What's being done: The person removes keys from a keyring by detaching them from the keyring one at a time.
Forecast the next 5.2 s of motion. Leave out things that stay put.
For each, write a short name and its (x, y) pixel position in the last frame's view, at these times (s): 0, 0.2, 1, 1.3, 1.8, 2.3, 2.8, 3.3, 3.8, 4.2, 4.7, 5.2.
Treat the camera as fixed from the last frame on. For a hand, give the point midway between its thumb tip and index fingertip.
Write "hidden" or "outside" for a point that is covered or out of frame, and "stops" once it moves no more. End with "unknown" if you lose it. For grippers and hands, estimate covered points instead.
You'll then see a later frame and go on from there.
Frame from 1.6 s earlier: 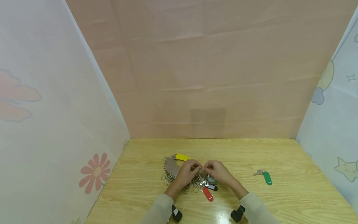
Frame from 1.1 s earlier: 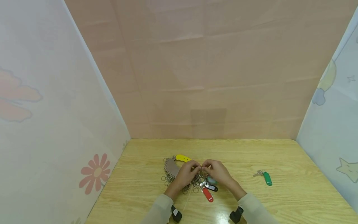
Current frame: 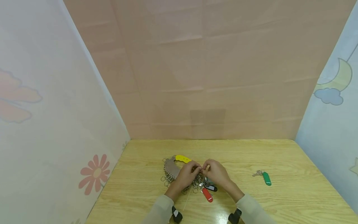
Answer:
key with yellow tag: (206, 169) (207, 169) (206, 170) (206, 170) (205, 170) (205, 170) (205, 170) (206, 170) (206, 170) (208, 167) (214, 164) (221, 162)
right hand: (206, 173) (206, 174) (206, 173) (206, 174) (206, 174) (206, 173) (208, 172) (208, 171) (208, 168) (211, 166) (217, 162) (225, 159)

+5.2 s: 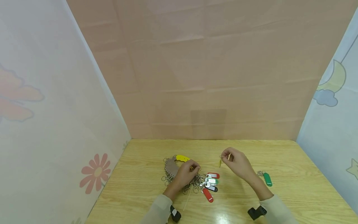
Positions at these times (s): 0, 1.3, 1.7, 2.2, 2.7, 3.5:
key with yellow tag: (222, 162) (239, 158) (246, 158) (254, 159) (262, 162) (263, 170)
right hand: (225, 159) (245, 155) (252, 154) (261, 155) (269, 160) (274, 168)

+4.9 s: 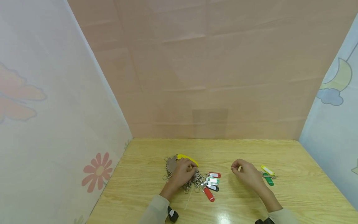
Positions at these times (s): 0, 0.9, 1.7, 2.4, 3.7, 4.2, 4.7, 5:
key with red tag: (214, 175) (210, 175) (208, 175) (209, 172) (207, 172) stops
left hand: (200, 169) (207, 176) (207, 178) (209, 176) stops
right hand: (236, 172) (214, 177) (211, 179) (212, 173) stops

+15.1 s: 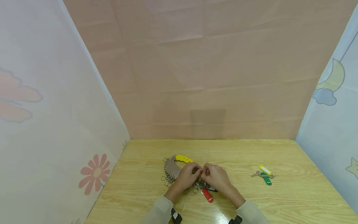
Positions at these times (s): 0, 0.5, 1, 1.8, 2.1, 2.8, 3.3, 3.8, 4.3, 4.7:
key with red tag: (203, 173) (203, 174) (203, 173) (203, 174) (203, 174) (203, 175) (205, 175) (209, 171) (215, 167) (221, 164)
right hand: (207, 177) (207, 177) (207, 176) (207, 176) (207, 176) (207, 174) (210, 172) (213, 168) (219, 164) (226, 162)

